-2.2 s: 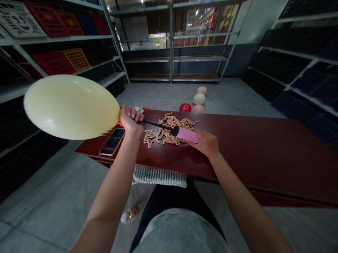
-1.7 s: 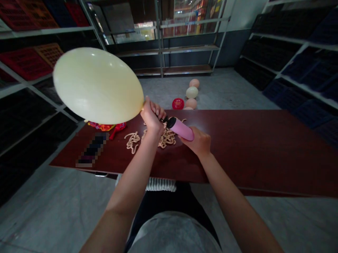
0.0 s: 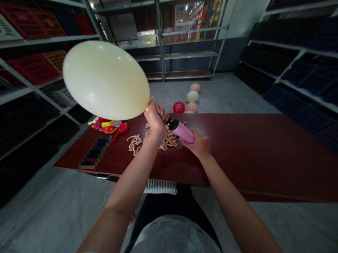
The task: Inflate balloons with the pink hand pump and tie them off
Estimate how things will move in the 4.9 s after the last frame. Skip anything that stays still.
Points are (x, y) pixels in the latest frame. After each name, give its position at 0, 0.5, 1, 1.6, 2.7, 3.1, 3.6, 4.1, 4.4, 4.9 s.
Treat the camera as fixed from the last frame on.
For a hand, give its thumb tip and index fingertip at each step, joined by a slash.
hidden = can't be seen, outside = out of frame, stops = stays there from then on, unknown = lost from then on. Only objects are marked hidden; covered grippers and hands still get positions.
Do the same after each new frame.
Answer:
pale yellow balloon: (107, 80) (105, 112) (54, 126) (63, 88) (49, 133) (28, 116) (106, 89) (77, 118) (49, 131) (48, 114)
pink hand pump: (181, 131) (173, 134) (168, 140) (179, 133) (169, 140) (176, 136) (180, 131) (172, 136) (170, 139) (177, 134)
left hand: (153, 95)/(157, 112) (146, 113)/(145, 123) (111, 120)/(110, 130) (134, 96)/(140, 113) (110, 122)/(110, 133) (108, 102)/(115, 117) (156, 104)/(159, 117) (132, 115)/(133, 126) (109, 121)/(110, 130) (117, 100)/(125, 115)
right hand: (181, 138)/(188, 133) (177, 140)/(184, 135) (175, 144)/(182, 136) (180, 140)/(187, 134) (176, 144)/(182, 136) (178, 142)/(186, 135) (180, 138)/(189, 134) (178, 141)/(185, 135) (178, 144)/(184, 136) (179, 140)/(187, 134)

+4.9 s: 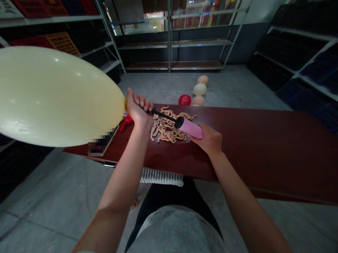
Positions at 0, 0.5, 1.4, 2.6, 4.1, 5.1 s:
pale yellow balloon: (57, 97) (117, 84) (40, 105) (106, 101) (112, 102) (21, 94)
pink hand pump: (189, 127) (192, 124) (180, 132) (183, 129) (185, 126) (184, 130)
left hand: (128, 87)/(136, 103) (166, 93)/(169, 108) (111, 102)/(115, 116) (148, 104)/(148, 113) (160, 102)/(160, 113) (116, 93)/(123, 108)

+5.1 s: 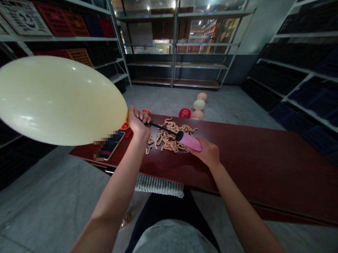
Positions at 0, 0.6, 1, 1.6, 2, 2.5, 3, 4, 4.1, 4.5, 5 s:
pale yellow balloon: (61, 100) (138, 87) (117, 113) (68, 120) (90, 109) (120, 108) (86, 126) (136, 80) (139, 88) (119, 112) (71, 120)
pink hand pump: (187, 140) (194, 136) (184, 142) (182, 143) (192, 138) (192, 138) (183, 144) (198, 137) (196, 136) (186, 140) (180, 144)
left hand: (132, 104)/(136, 117) (179, 107)/(180, 119) (156, 120)/(155, 129) (125, 115)/(125, 126) (150, 105)/(153, 117) (167, 112)/(169, 124) (138, 122)/(137, 131) (181, 104)/(182, 118) (180, 106)/(181, 118) (160, 117)/(159, 126) (127, 118)/(127, 126)
right hand: (189, 148)/(195, 141) (192, 143)/(199, 140) (186, 149)/(192, 142) (186, 150)/(192, 139) (192, 144)/(198, 136) (191, 145)/(197, 137) (186, 150)/(192, 139) (194, 142)/(202, 137) (194, 143)/(201, 138) (188, 146)/(194, 139) (186, 150)/(191, 140)

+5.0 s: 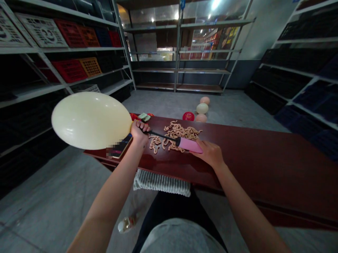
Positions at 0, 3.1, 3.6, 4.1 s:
pale yellow balloon: (91, 120) (204, 106) (205, 107) (204, 102)
pink hand pump: (186, 144) (146, 132) stops
left hand: (138, 119)/(138, 127) (187, 134)/(187, 135) (198, 139)/(193, 138) (195, 121)/(191, 123)
right hand: (191, 150)/(196, 141) (190, 137)/(184, 124) (201, 136)/(196, 137) (196, 122)/(192, 123)

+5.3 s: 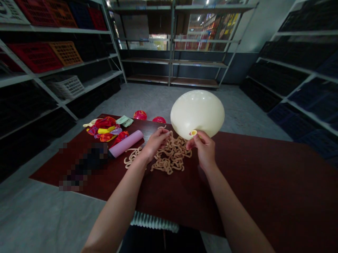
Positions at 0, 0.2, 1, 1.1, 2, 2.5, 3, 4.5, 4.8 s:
pale yellow balloon: (198, 115) (198, 115) (202, 116) (201, 116) (203, 116) (204, 116) (202, 117) (184, 120) (185, 118)
short beige string: hidden hidden (185, 128) (177, 137) (177, 141) (174, 117) (183, 132) hidden (192, 138)
left hand: (172, 132)/(170, 135) (171, 132)/(168, 138) (184, 127)/(186, 121) (181, 125)/(183, 118) (182, 142)/(183, 141) (174, 115)/(176, 117) (183, 131)/(184, 123) (191, 150)/(201, 147) (190, 147)/(198, 144)
right hand: (193, 133)/(191, 134) (193, 134)/(191, 135) (194, 134)/(191, 134) (195, 134)/(192, 134) (198, 134)/(195, 134) (195, 135)/(192, 135) (192, 137)/(188, 136) (198, 140)/(183, 131) (205, 135)/(191, 130)

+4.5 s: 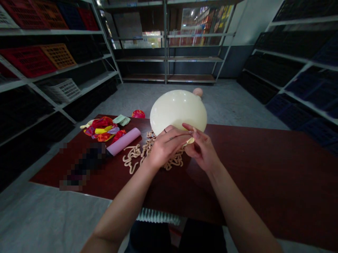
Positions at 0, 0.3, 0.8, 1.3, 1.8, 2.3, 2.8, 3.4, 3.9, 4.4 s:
pale yellow balloon: (178, 112) (180, 111) (197, 113) (204, 110) (181, 100) (194, 110) (189, 109) (191, 110) (194, 112) (196, 112)
short beige string: hidden (188, 130) (181, 127) (175, 130) (180, 132) (185, 134) (185, 133) (184, 140) (182, 135) (187, 131)
left hand: (187, 142)/(196, 138) (187, 140)/(194, 136) (177, 122)/(178, 123) (176, 123)/(178, 125) (195, 147)/(202, 145) (183, 136)/(185, 131) (181, 130)/(180, 133) (187, 135)/(188, 139) (185, 131)/(188, 128) (184, 128)/(189, 133)
right hand: (193, 132)/(179, 125) (200, 127)/(187, 123) (190, 135)/(191, 147) (173, 142)/(173, 145) (206, 124)/(209, 133) (195, 133)/(200, 142) (191, 133)/(190, 133) (192, 134)/(187, 133) (183, 138)/(181, 139) (187, 133)/(186, 135)

